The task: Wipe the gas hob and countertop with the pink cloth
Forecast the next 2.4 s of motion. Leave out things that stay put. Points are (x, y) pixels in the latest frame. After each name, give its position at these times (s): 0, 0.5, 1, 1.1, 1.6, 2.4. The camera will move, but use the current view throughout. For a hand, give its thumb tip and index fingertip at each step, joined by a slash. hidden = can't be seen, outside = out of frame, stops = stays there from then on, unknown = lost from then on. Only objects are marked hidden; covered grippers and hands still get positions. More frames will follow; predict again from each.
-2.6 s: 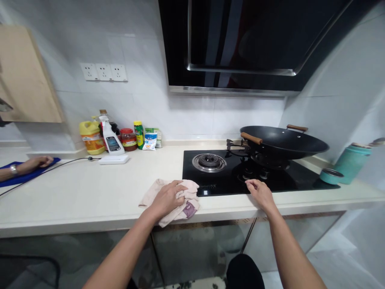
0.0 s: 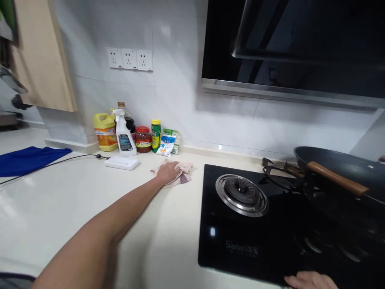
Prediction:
pink cloth: (175, 173) (209, 168) (208, 190) (209, 199) (201, 284) (89, 234)
left hand: (180, 168)/(179, 163) (218, 168)/(213, 161) (220, 193)/(215, 182) (221, 205)/(216, 191) outside/(212, 264) (112, 223)/(107, 204)

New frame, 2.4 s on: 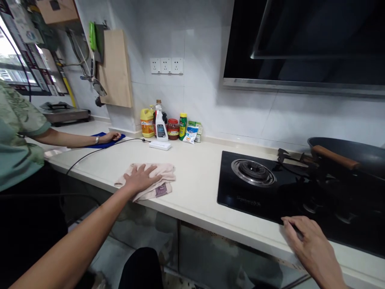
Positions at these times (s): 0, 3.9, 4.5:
pink cloth: (149, 180) (211, 163) (205, 197)
left hand: (162, 175)/(156, 166) (221, 163)/(217, 158) (214, 200)/(213, 189)

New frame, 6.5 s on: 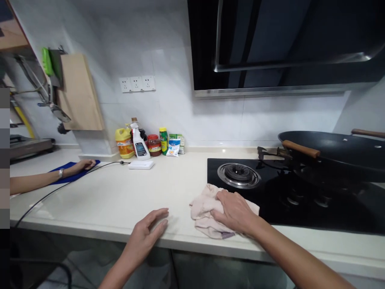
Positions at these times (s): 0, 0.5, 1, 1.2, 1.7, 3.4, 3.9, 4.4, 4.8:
pink cloth: (220, 212) (220, 213) (221, 213) (224, 213) (218, 212) (258, 173) (263, 191) (232, 197) (214, 221)
left hand: (166, 223)/(168, 215) (157, 271)/(157, 268) (178, 266)/(182, 261) (171, 223)/(177, 221) (176, 210)/(180, 207) (176, 207)/(177, 208) (176, 206)/(177, 207) (175, 206)/(176, 206) (174, 205)/(174, 205)
right hand: (213, 212)/(217, 205) (214, 211)/(218, 204) (219, 211)/(220, 208) (223, 218)/(213, 206) (207, 213)/(209, 204) (250, 166)/(255, 163) (252, 181)/(254, 180) (217, 189)/(225, 186) (203, 214)/(204, 205)

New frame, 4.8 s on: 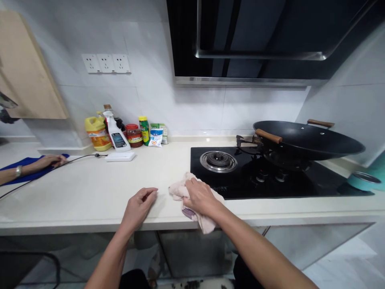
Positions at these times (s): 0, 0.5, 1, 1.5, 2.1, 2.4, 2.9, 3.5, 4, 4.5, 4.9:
pink cloth: (196, 202) (235, 188) (243, 186) (243, 170) (232, 193) (189, 203) (185, 208) (193, 211) (171, 211) stops
left hand: (157, 193)/(158, 193) (157, 193)/(157, 193) (158, 192)/(158, 193) (158, 193)/(159, 194) (156, 193)/(158, 195) (153, 192)/(156, 192) (191, 215)/(191, 195) (213, 212)/(209, 198) (140, 187)/(129, 168) (75, 179)/(33, 154) (85, 188)/(57, 160)
right hand: (185, 198)/(186, 190) (245, 176)/(243, 172) (225, 179)/(223, 176) (231, 162)/(236, 162) (217, 185)/(214, 178) (172, 202)/(168, 192) (199, 225)/(190, 208) (215, 203)/(214, 208) (187, 219)/(188, 209) stops

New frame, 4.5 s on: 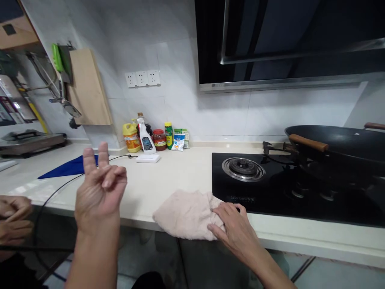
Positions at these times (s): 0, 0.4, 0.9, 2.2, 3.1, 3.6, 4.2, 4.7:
pink cloth: (191, 214) (191, 216) (199, 214) (243, 202) (243, 202) (247, 210) (142, 202) (161, 181)
left hand: (118, 173)/(92, 150) (125, 181)/(108, 155) (217, 228)/(215, 209) (146, 171)/(138, 161) (188, 178)/(193, 170) (275, 227)/(265, 202) (160, 203)/(155, 189) (178, 180)/(169, 172)
right hand: (212, 225)/(212, 215) (212, 225)/(212, 214) (268, 212)/(261, 206) (290, 211)/(288, 210) (290, 212)/(287, 210) (292, 210)/(290, 211) (290, 212)/(288, 212) (257, 193)/(254, 195)

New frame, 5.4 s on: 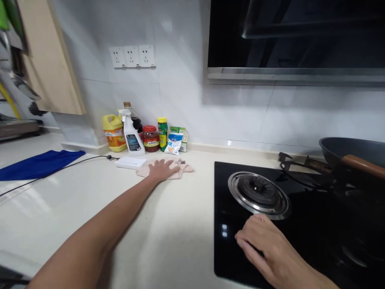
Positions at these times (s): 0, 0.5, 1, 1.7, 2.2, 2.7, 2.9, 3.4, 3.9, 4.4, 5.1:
pink cloth: (165, 169) (195, 161) (202, 162) (191, 240) (112, 241) (152, 188) (160, 176) (182, 192) (142, 270) outside (209, 184)
left hand: (180, 167)/(173, 161) (210, 161)/(203, 155) (215, 163)/(208, 158) (206, 274)/(206, 234) (126, 253)/(128, 224) (171, 190)/(161, 179) (178, 175)/(167, 168) (198, 200)/(191, 185) outside/(148, 268) outside (227, 187)/(218, 175)

